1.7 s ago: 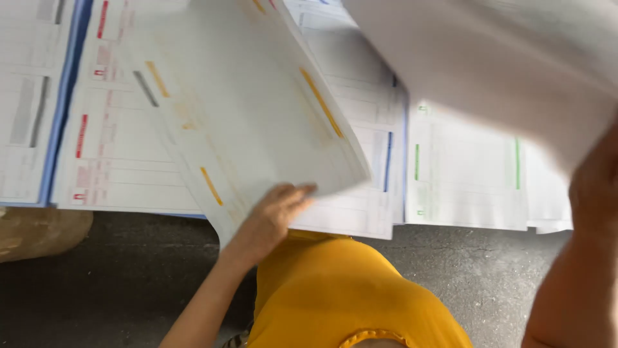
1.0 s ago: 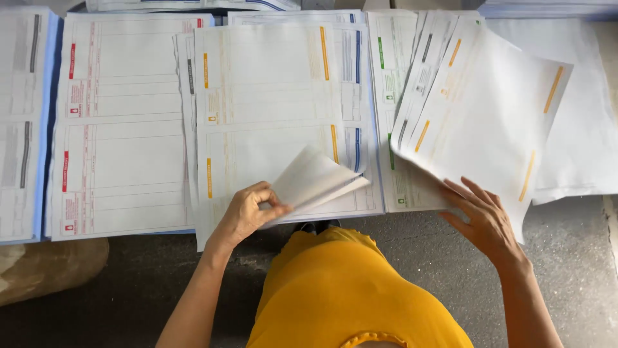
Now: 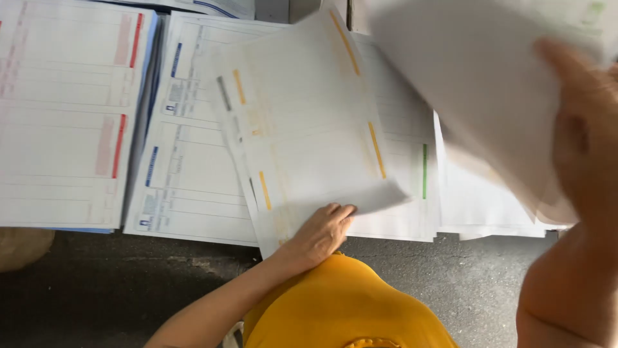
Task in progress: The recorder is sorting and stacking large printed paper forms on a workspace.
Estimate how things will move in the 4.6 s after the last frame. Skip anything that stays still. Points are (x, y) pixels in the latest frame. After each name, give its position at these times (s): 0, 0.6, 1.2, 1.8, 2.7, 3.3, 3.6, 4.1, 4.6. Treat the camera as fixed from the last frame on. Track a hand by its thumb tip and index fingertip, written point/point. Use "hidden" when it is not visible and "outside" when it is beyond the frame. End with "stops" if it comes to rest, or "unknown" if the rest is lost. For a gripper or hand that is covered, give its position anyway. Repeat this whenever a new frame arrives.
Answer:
sheaf of collated printed forms: (483, 97) (396, 119) (455, 40) (450, 62) (457, 123) (486, 154) (478, 153) hidden hidden
thin bunch of forms with yellow-marked top sheet: (304, 130) (340, 182) hidden hidden hidden hidden hidden hidden hidden
left hand: (343, 234)/(345, 221) (361, 219)/(353, 215) (297, 72)/(186, 9) (292, 37)/(288, 8) (333, 132)/(335, 111) (347, 191)/(359, 184) (312, 193)/(323, 184) (138, 225)/(143, 211) outside
right hand: (541, 114)/(548, 56) (403, 175)/(377, 170) (514, 48)/(508, 27) (564, 134)/(594, 127) (522, 166)/(538, 155) (508, 218)/(528, 221) (507, 189)/(545, 185) (269, 138)/(262, 127) (118, 123)/(130, 132)

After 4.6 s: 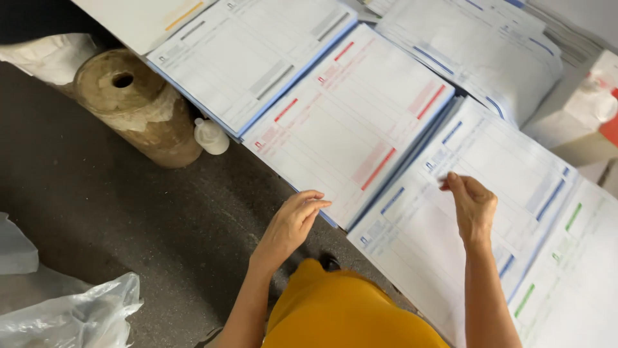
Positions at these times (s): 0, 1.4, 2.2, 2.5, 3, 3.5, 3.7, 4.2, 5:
sheaf of collated printed forms: hidden outside (227, 13) (232, 28) (260, 41) (339, 103) (350, 117) (354, 138) (527, 230)
thin bunch of forms with yellow-marked top sheet: hidden hidden outside outside outside (197, 17) (204, 13) (212, 33) (344, 114)
left hand: (317, 213)/(325, 204) (79, 58)/(85, 50) (95, 38)/(96, 39) (80, 5)/(83, 1) (162, 51)/(170, 50) (185, 94)/(194, 90) (194, 95)/(198, 95) (202, 75)/(199, 77) (313, 197)/(322, 193)
right hand: (449, 176)/(443, 183) (109, 16)/(123, 25) (176, 100)/(181, 82) (197, 97)/(200, 94) (278, 65)/(291, 38) (294, 178)/(297, 173) (290, 193)/(300, 187) (326, 208)/(334, 208) (428, 297)/(438, 288)

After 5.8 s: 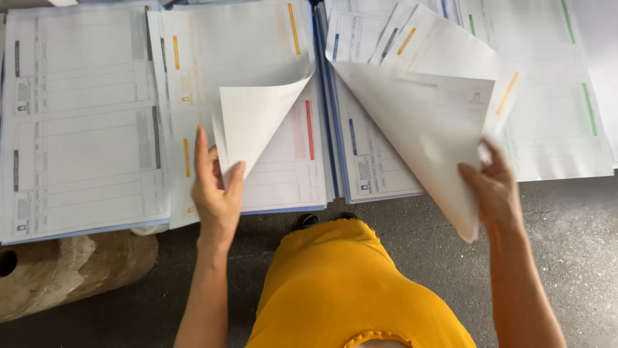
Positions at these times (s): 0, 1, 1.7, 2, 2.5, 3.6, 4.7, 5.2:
sheaf of collated printed forms: (430, 111) (586, 93) (581, 89) (617, 83) (590, 63) outside outside outside
thin bunch of forms with yellow-marked top sheet: (237, 106) (407, 102) (417, 88) (448, 76) (461, 137) hidden hidden hidden
left hand: (244, 162)/(222, 148) (431, 194)/(433, 192) (404, 147)/(395, 137) (487, 157)/(512, 152) (537, 182)/(531, 179) outside (562, 19)/outside (549, 177)/(550, 139)
right hand: (466, 165)/(486, 138) (580, 183)/(575, 176) (609, 145)/outside outside (608, 146)/(586, 138) outside outside outside

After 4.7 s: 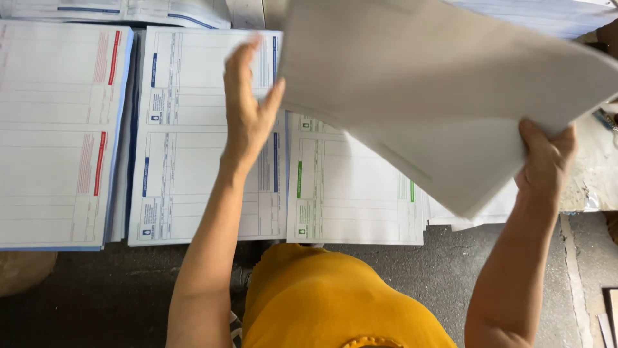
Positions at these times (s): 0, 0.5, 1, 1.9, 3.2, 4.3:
sheaf of collated printed forms: (435, 92) (486, 138) (453, 138) hidden hidden hidden
left hand: (286, 86)/(253, 44) (353, 232)/(357, 193) (264, 195)/(268, 176) outside outside outside
right hand: (523, 122)/(538, 106) (507, 206)/(521, 199) (485, 162)/(514, 144) (14, 176)/(34, 173) outside outside

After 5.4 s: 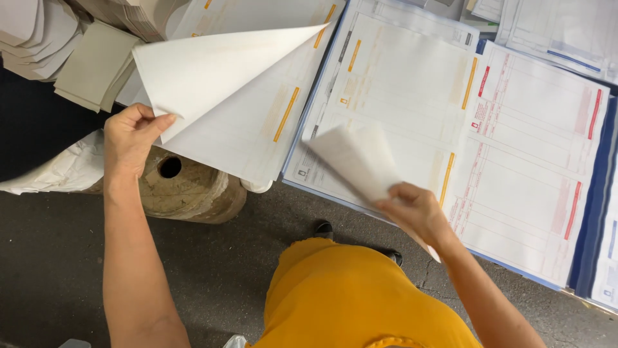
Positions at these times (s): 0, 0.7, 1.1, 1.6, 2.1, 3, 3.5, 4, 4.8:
sheaf of collated printed forms: (401, 121) (529, 149) (572, 186) (594, 193) outside outside outside outside outside
thin bunch of forms with yellow-marked top sheet: (232, 68) (224, 77) (274, 102) (355, 123) (457, 150) (552, 173) outside outside outside
left hand: (171, 119)/(166, 115) (160, 130)/(153, 116) (307, 182)/(330, 176) (366, 214)/(369, 212) (453, 214)/(487, 204) (542, 265)/(542, 259) (581, 239)/(584, 222) outside outside
right hand: (379, 209)/(382, 205) (514, 240)/(496, 237) (490, 273)/(498, 250) (508, 272)/(506, 261) outside outside outside outside outside

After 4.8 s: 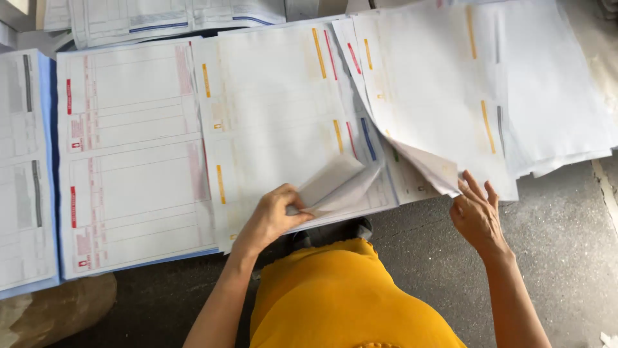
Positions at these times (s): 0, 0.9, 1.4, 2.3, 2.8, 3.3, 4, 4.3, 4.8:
sheaf of collated printed forms: (435, 102) (538, 69) (518, 81) (486, 65) (461, 45) (516, 13) (524, 28) (528, 24) outside
thin bunch of forms with yellow-marked top sheet: (285, 130) (380, 98) (402, 166) hidden hidden hidden hidden hidden hidden
left hand: (310, 215)/(303, 209) (441, 171)/(459, 158) (478, 186)/(467, 191) (518, 142)/(525, 130) (431, 142)/(396, 83) (371, 54)/(334, 17) (413, 51)/(398, 21) (432, 29)/outside (480, 150)/(470, 117)
right hand: (455, 199)/(450, 196) (566, 97)/(584, 59) (497, 154)/(481, 151) (504, 106)/(493, 99) (508, 66)/(488, 56) outside (589, 79)/(602, 70) (584, 66)/(593, 56) (612, 145)/outside

